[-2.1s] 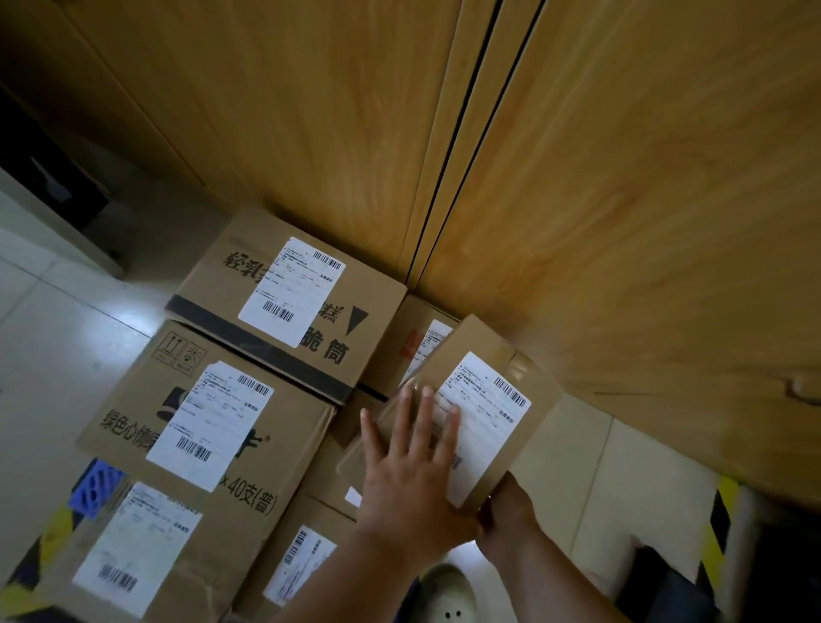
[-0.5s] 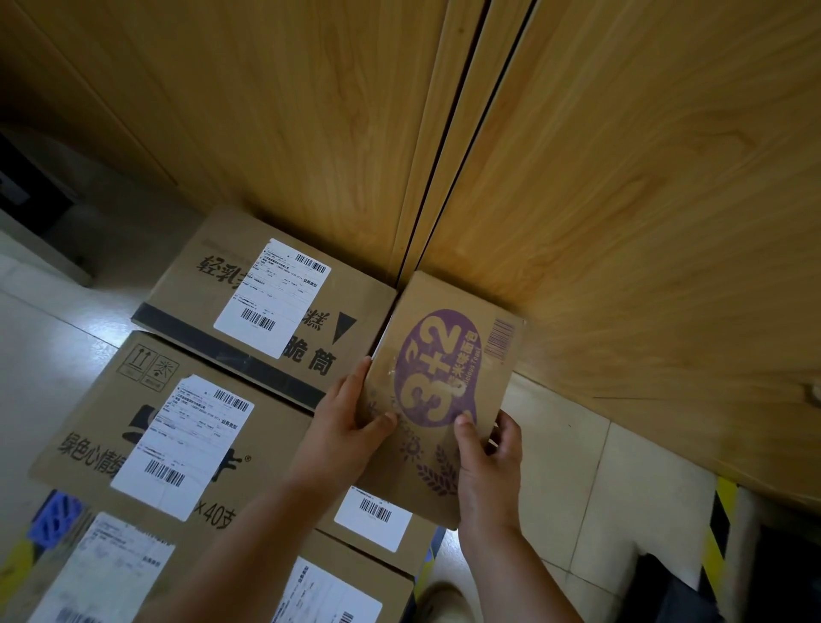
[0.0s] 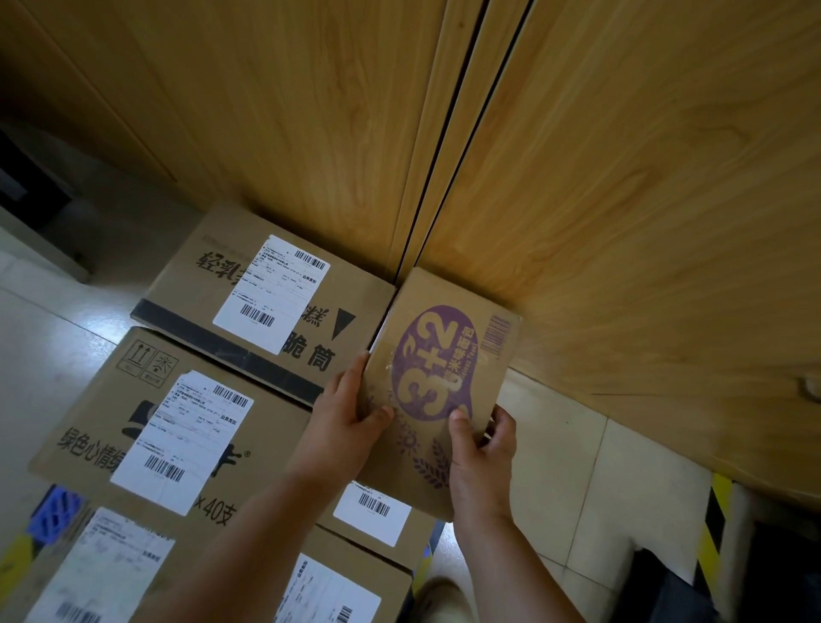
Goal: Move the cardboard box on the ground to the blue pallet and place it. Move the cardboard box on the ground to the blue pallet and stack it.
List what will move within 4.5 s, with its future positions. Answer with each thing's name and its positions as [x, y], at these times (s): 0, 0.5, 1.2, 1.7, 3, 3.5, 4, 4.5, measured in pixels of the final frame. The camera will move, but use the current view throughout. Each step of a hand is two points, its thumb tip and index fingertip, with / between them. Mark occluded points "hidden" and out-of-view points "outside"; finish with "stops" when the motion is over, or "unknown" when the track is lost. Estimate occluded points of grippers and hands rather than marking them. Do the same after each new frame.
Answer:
left hand: [393, 406]/[369, 351] [346, 413]/[337, 369] unknown
right hand: [451, 408]/[470, 397] [499, 444]/[516, 428] unknown

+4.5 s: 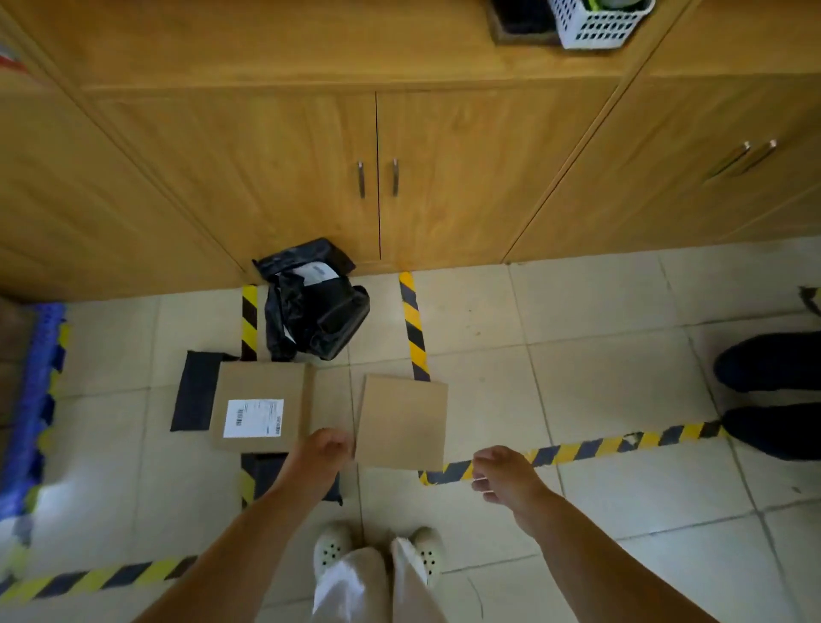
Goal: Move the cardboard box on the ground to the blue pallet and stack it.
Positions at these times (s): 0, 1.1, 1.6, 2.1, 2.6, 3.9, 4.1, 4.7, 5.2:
plain square cardboard box with white label: [402, 423] [396, 417] [383, 378] [323, 303] [23, 195] hidden hidden hidden hidden
left hand: [343, 449]/[353, 445] [366, 419]/[354, 400] [339, 374]/[324, 337] [90, 308]/[125, 269] unknown
right hand: [478, 469]/[481, 471] [424, 410]/[430, 408] [448, 353]/[447, 361] [530, 246]/[465, 277] unknown

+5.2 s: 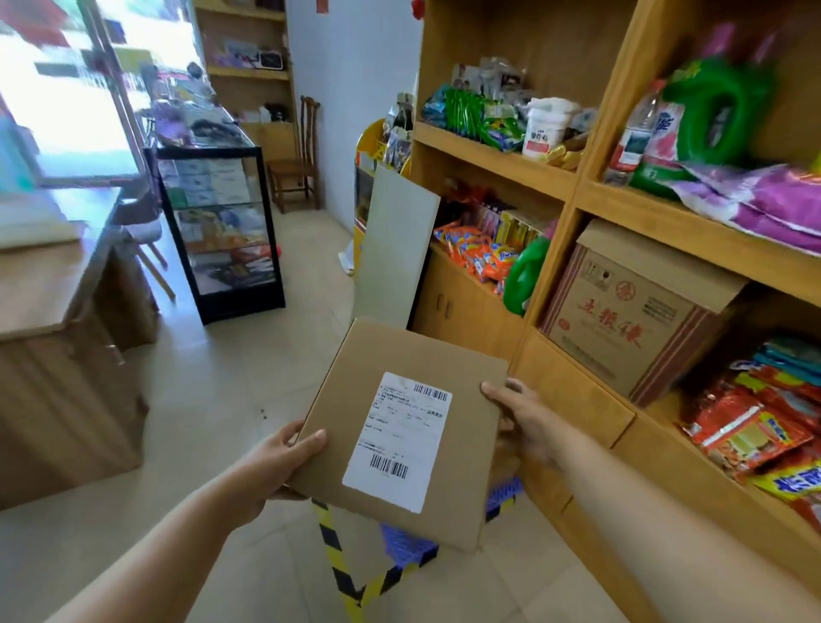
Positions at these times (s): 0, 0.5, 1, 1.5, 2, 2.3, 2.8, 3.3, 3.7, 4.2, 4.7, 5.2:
plain square cardboard box with white label: [402, 433] [346, 332] [313, 299] [366, 303] [410, 325] [418, 352] [435, 388] [445, 398] stops
left hand: [336, 429]/[323, 421] [298, 338]/[292, 348] [266, 282]/[264, 293] [330, 276]/[330, 283] [380, 298]/[382, 298] [395, 323]/[397, 325] [413, 365]/[417, 366] [420, 379]/[427, 377] stops
right hand: [477, 391]/[482, 385] [390, 347]/[400, 343] [335, 324]/[354, 318] [373, 323]/[395, 324] [409, 337]/[434, 343] [412, 357]/[439, 364] [423, 393]/[446, 397] [425, 417]/[446, 412] [459, 413]/[477, 415] [463, 419]/[491, 439] [463, 424]/[494, 436] [463, 423]/[489, 428]

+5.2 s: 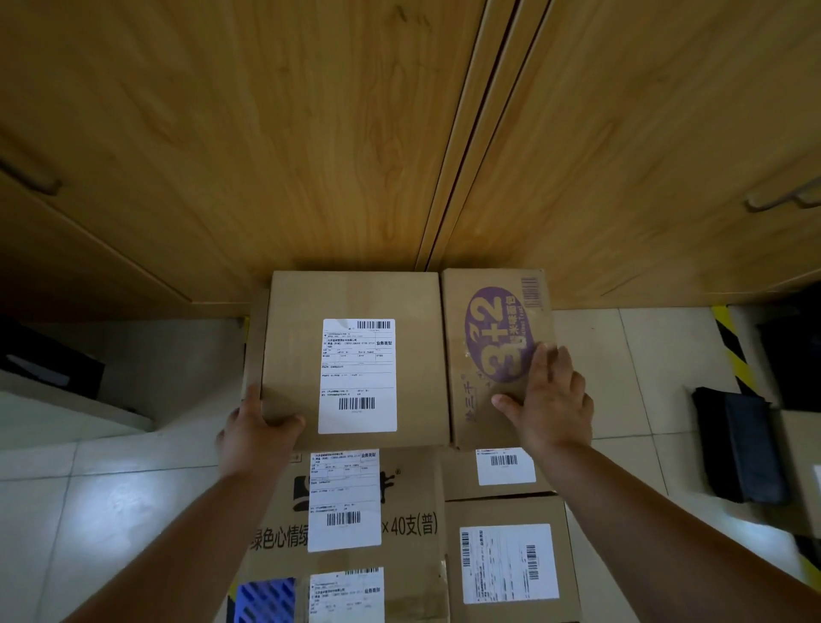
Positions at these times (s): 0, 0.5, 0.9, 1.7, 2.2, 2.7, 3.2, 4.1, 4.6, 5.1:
left hand: [295, 419]/[265, 385] [233, 400]/[236, 301] unknown
right hand: [492, 392]/[547, 340] [685, 449]/[652, 328] unknown

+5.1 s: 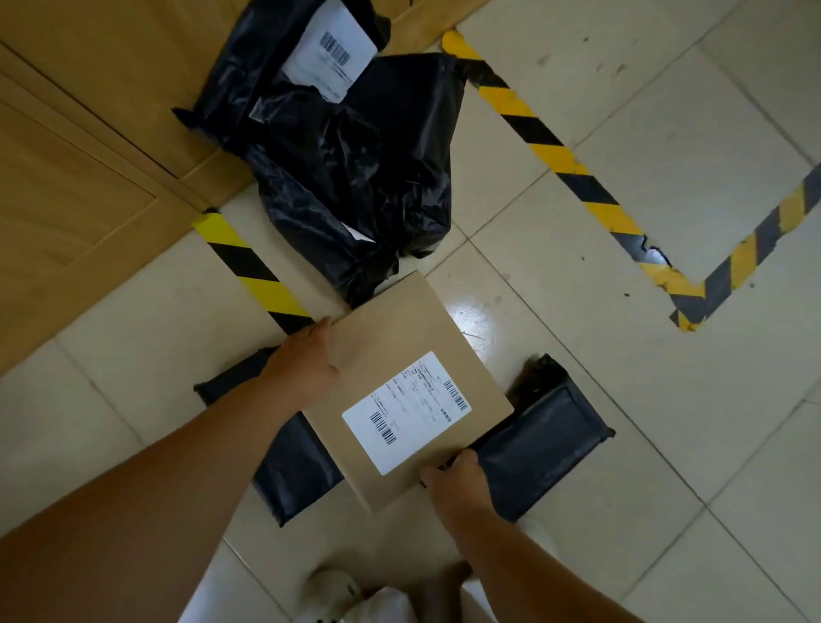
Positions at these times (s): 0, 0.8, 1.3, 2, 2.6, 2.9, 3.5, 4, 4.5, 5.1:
plain square cardboard box with white label: [400, 389] [391, 408] hidden hidden hidden hidden hidden hidden hidden hidden
left hand: [332, 365]/[323, 312] outside/[11, 345] unknown
right hand: [432, 470]/[445, 462] [665, 452]/[628, 401] unknown

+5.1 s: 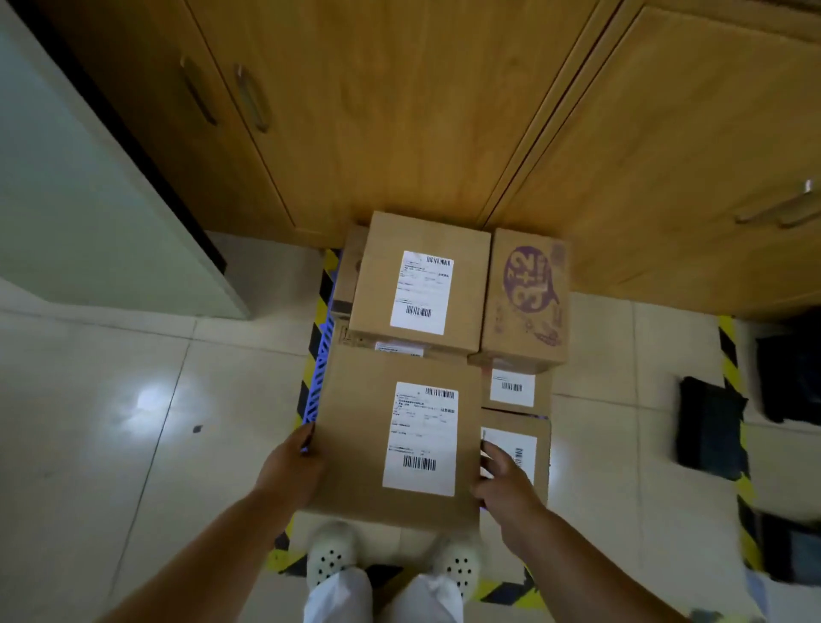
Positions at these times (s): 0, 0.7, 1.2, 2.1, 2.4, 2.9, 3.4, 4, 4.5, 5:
plain square cardboard box with white label: [396, 437] [401, 414] [400, 412] [399, 410] [398, 416] [414, 396] [432, 248] [430, 260] stops
left hand: [313, 456]/[313, 423] [335, 431]/[327, 401] [368, 362]/[366, 311] [364, 372]/[337, 326] [356, 423]/[333, 412] [362, 419]/[335, 390] [383, 260]/[369, 245] [380, 276]/[367, 254] [383, 284]/[372, 285] [383, 279]/[365, 277]
right hand: [474, 494]/[468, 445] [459, 457]/[463, 417] [459, 409]/[485, 360] [464, 412]/[483, 370] [445, 445]/[467, 418] [468, 440]/[495, 390] [478, 283]/[512, 258] [483, 301]/[501, 274] [481, 302]/[486, 286] [479, 303]/[486, 288]

